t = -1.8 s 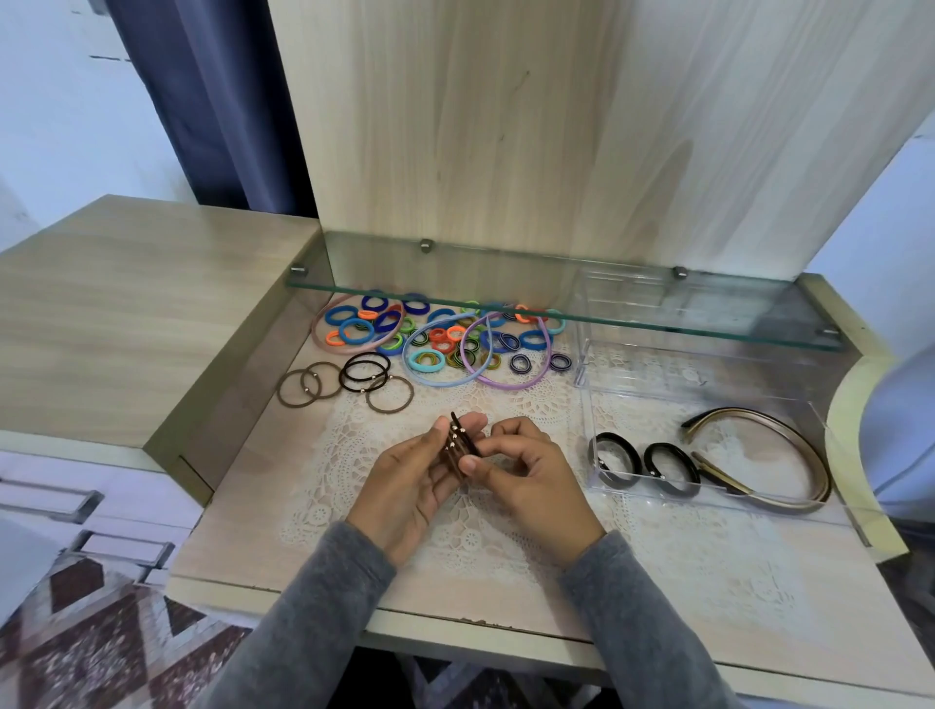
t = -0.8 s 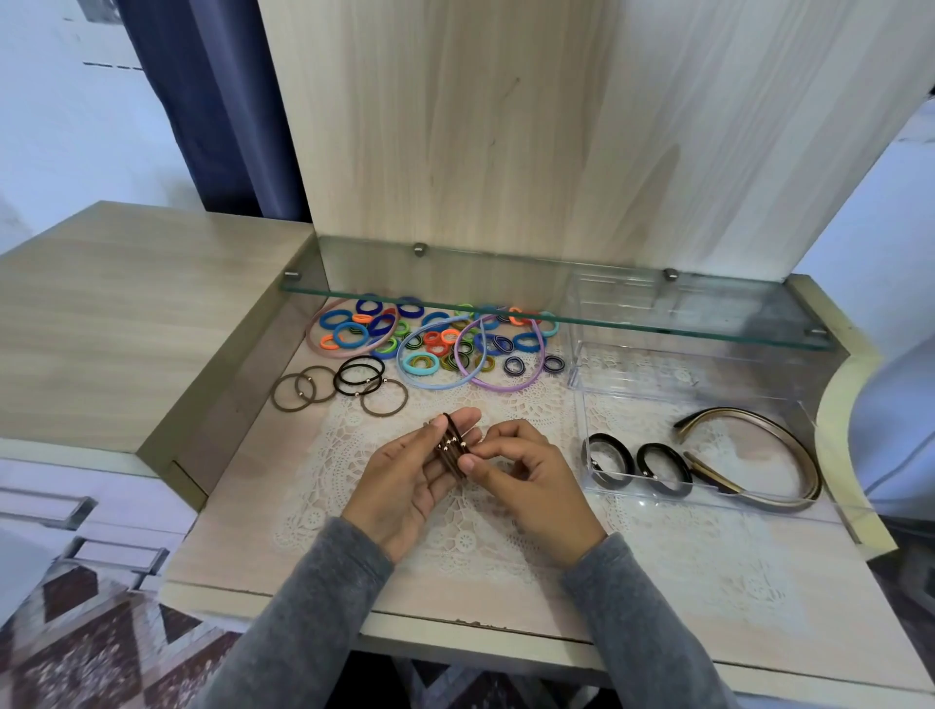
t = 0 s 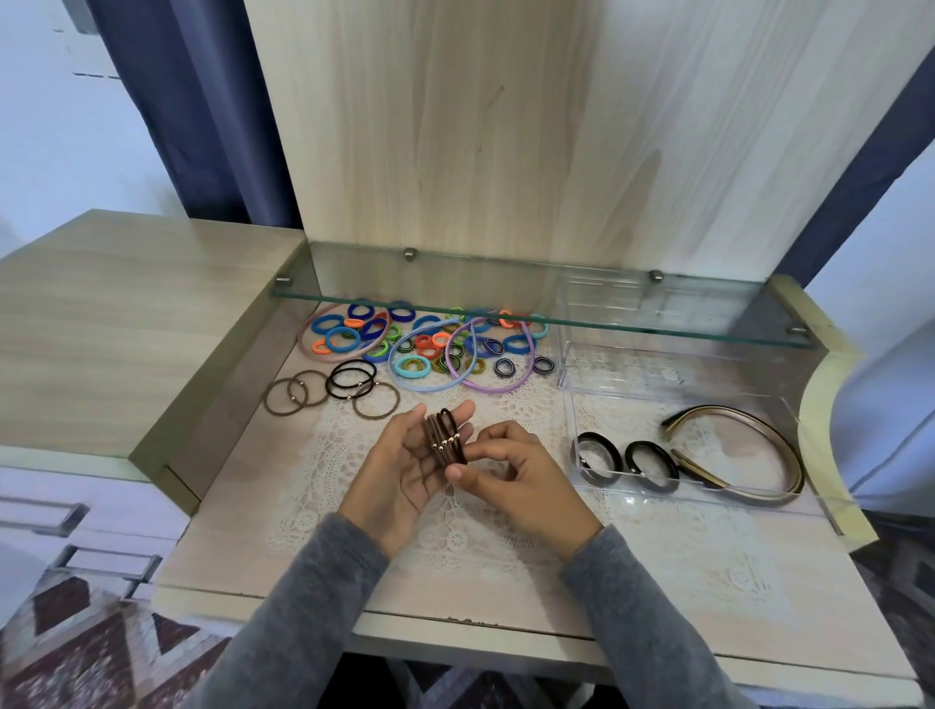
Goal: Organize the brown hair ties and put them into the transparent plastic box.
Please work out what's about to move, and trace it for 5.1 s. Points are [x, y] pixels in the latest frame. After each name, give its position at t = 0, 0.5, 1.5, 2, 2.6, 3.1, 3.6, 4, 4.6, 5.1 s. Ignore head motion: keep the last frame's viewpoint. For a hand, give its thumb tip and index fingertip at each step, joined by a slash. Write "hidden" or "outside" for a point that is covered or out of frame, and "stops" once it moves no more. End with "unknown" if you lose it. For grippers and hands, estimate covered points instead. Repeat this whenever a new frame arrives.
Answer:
bundle of brown and black hair ties: [444, 439] [496, 400] [597, 404] [592, 406] [588, 407] [596, 410] [604, 411] [605, 413] [604, 413] [595, 411]
left hand: [424, 406]/[471, 408] [478, 360]/[495, 381] [583, 383]/[545, 364] [576, 397]/[522, 333] [577, 398]/[521, 333] [586, 384]/[528, 337] [578, 383]/[585, 382] [589, 398]/[583, 394] [585, 403]/[584, 402] [579, 406]/[581, 379]
right hand: [440, 468]/[440, 454] [505, 430]/[505, 411] [643, 427]/[628, 429] [624, 431]/[607, 426] [626, 426]/[593, 415] [621, 429]/[597, 414] [654, 411]/[623, 413] [634, 412]/[617, 414] [635, 411]/[616, 414] [660, 410]/[633, 410]

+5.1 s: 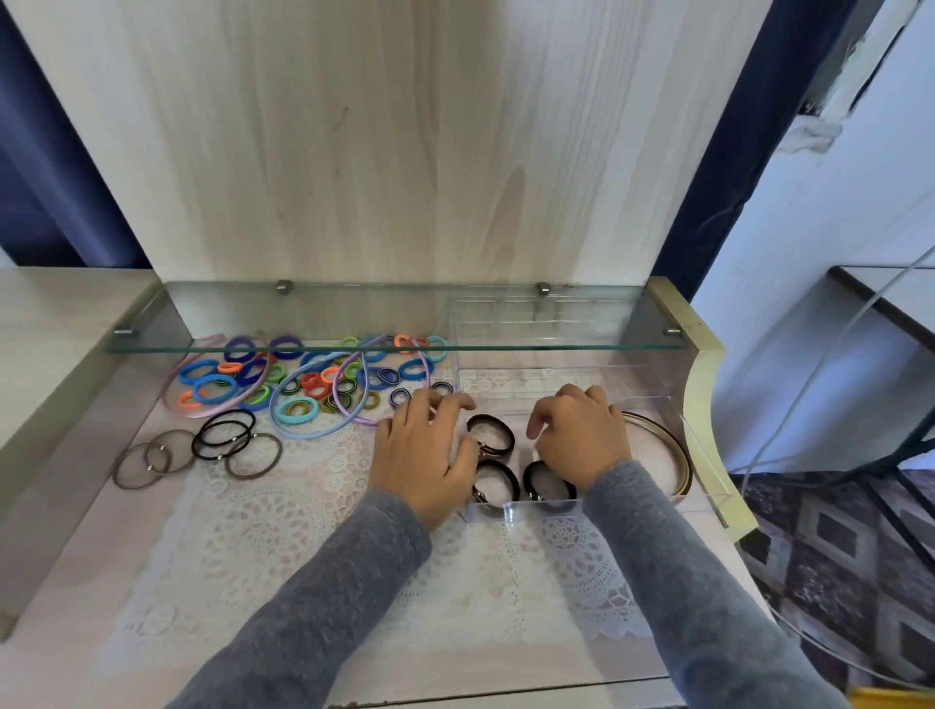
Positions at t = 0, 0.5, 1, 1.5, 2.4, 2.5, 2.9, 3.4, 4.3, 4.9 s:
brown hair tie: [253, 456] [253, 456] [253, 456] [284, 465] [333, 475] [333, 474] [324, 476] [307, 475] [256, 511] [256, 511]
black hair tie: [221, 441] [221, 441] [221, 441] [228, 448] [260, 495] [266, 497] [265, 510] stops
brown hair tie: [171, 452] [171, 452] [171, 452] [171, 452] [171, 452] [171, 452] [171, 452] [171, 452] [182, 444] [216, 502]
left hand: [467, 436]/[472, 405] [339, 468]/[336, 437] [208, 490]/[196, 443] [198, 497]/[218, 468] [217, 559]/[252, 523] [222, 561]/[259, 527] [217, 570]/[258, 541] [124, 508]/[146, 471] [149, 482]/[164, 468] [207, 520]/[198, 517]
right hand: [553, 426]/[529, 429] [406, 434]/[389, 412] [299, 491]/[274, 452] [318, 489]/[297, 478] [336, 503]/[346, 493] [336, 501]/[341, 494] [325, 497]/[335, 488] [320, 496]/[318, 491] [278, 476]/[272, 467] [247, 425]/[247, 427]

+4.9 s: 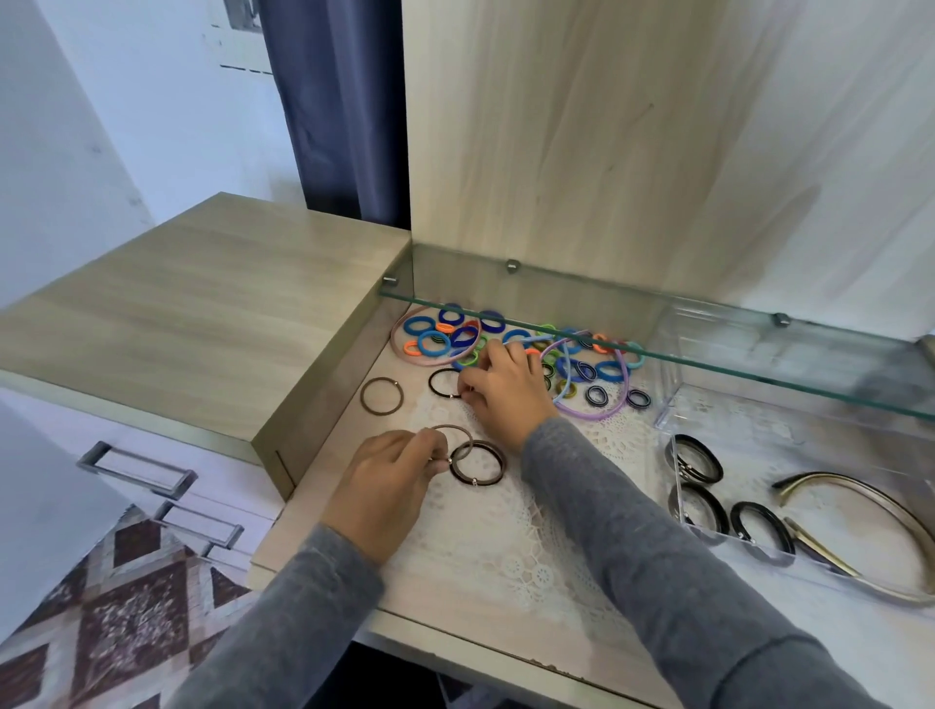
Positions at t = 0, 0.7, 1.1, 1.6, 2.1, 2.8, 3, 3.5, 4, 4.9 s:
brown hair tie: [449, 443] [484, 459] [476, 462] hidden hidden hidden hidden hidden hidden hidden
black hair tie: [449, 383] [500, 400] [490, 438] [473, 461] [476, 461] hidden hidden hidden hidden hidden
brown hair tie: [381, 396] [381, 396] [381, 396] [387, 391] [391, 387] [481, 433] [489, 451] [482, 459] hidden hidden
bundle of brown and black hair ties: hidden hidden hidden hidden hidden [477, 465] [477, 465] [477, 465] [476, 462] [565, 427]
left hand: [444, 457]/[438, 451] [473, 466]/[470, 459] [415, 414]/[416, 409] [391, 389]/[388, 392] [385, 399]/[379, 401] [441, 439]/[452, 435] [438, 454]/[460, 449] [441, 451]/[457, 442] [429, 433]/[425, 386] [500, 438]/[527, 430]
right hand: [466, 383]/[461, 384] [515, 414]/[513, 410] [510, 453]/[508, 448] [499, 474]/[496, 469] [537, 459]/[529, 453] [536, 463]/[536, 425] [537, 463]/[536, 425] [535, 461]/[535, 423] [499, 489]/[489, 459] [554, 450]/[562, 441]

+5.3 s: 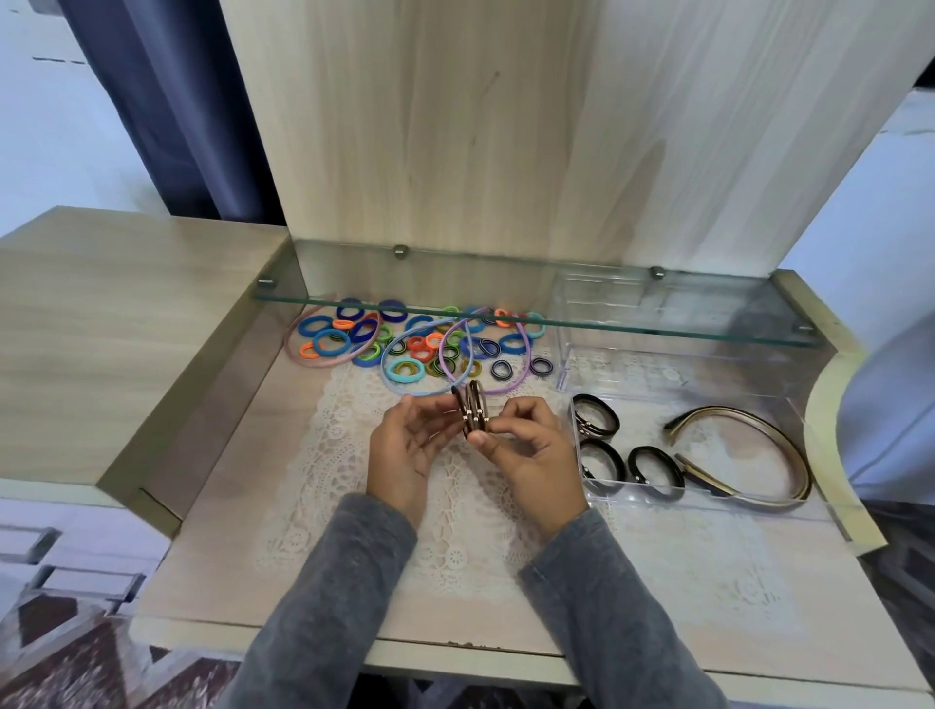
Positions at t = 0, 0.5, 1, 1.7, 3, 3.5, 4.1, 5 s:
bundle of brown and black hair ties: [470, 408] [456, 423] [457, 422] [456, 420] [450, 424] [454, 423] [450, 424] [546, 416]
left hand: [408, 397]/[450, 398] [450, 404]/[481, 405] [451, 403]/[480, 402] [449, 404]/[477, 398] [449, 404]/[472, 392] [460, 411]/[482, 397] [453, 407]/[480, 395] [548, 409]/[534, 418]
right hand: [461, 431]/[471, 419] [451, 452]/[457, 439] [453, 444]/[458, 435] [458, 441]/[465, 433] [460, 437]/[466, 429] [463, 434]/[462, 429] [445, 454]/[454, 438] [563, 432]/[561, 425]

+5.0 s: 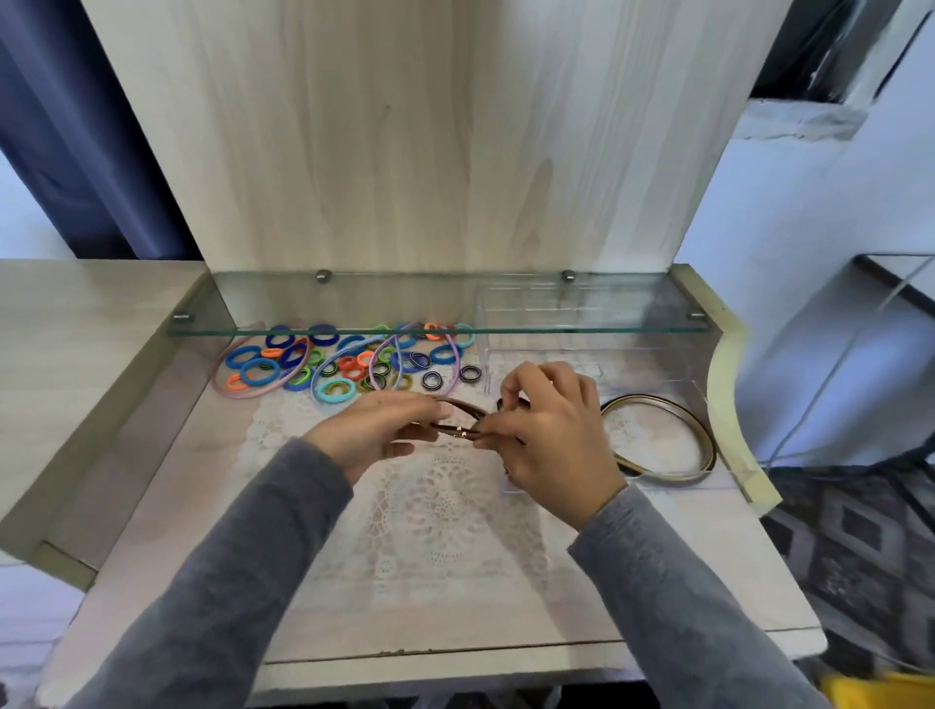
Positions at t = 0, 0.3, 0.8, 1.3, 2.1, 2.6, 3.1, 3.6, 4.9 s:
bundle of brown and black hair ties: [459, 418] [527, 416] [576, 406] [573, 407] [563, 412] stops
left hand: [462, 412]/[448, 422] [527, 396]/[518, 415] [560, 383]/[542, 391] [555, 386]/[539, 385] [530, 403]/[547, 392] [534, 406]/[550, 394] [541, 406]/[547, 419] [552, 411]/[549, 422] [504, 419]/[505, 422]
right hand: [478, 432]/[477, 426] [555, 434]/[556, 434] [602, 440]/[593, 433] [586, 449]/[579, 438] [574, 419]/[562, 411] [576, 422]/[558, 416] [612, 404]/[576, 403] [618, 410]/[581, 409] [578, 413]/[556, 405]

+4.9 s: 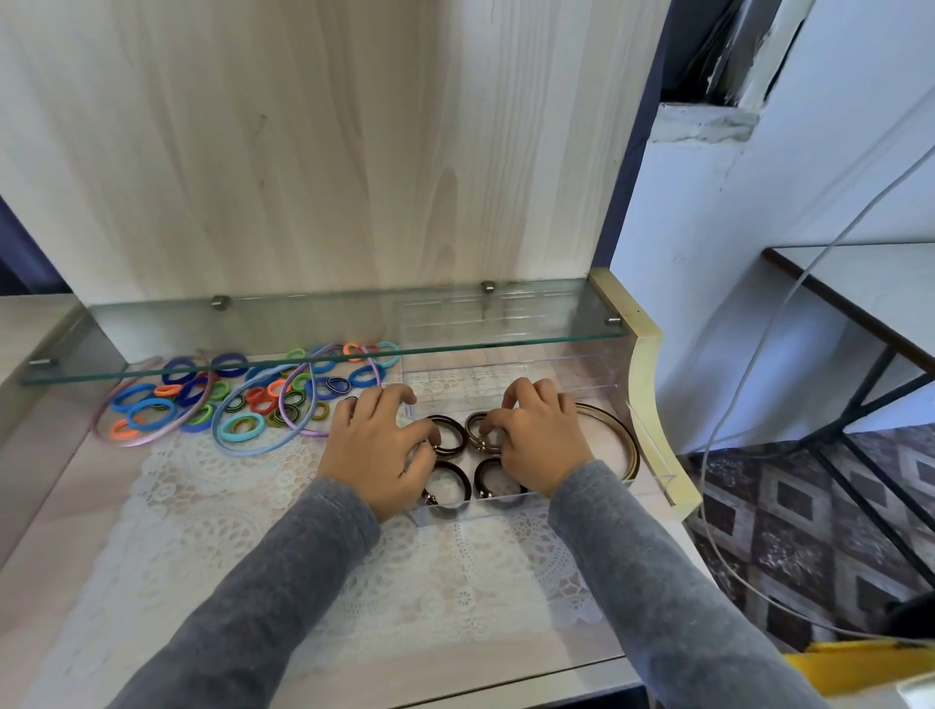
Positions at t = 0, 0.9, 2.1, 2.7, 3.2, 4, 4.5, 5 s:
left hand: [420, 446]/[425, 446] [421, 436]/[421, 435] [420, 441]/[423, 407] [425, 482]/[405, 420] [442, 516]/[411, 442] stops
right hand: [500, 430]/[479, 423] [492, 441]/[472, 455] [481, 443]/[463, 452] [594, 445]/[587, 423] [608, 446]/[610, 431] [470, 439]/[487, 424] [472, 435]/[489, 423] [481, 423]/[496, 417]

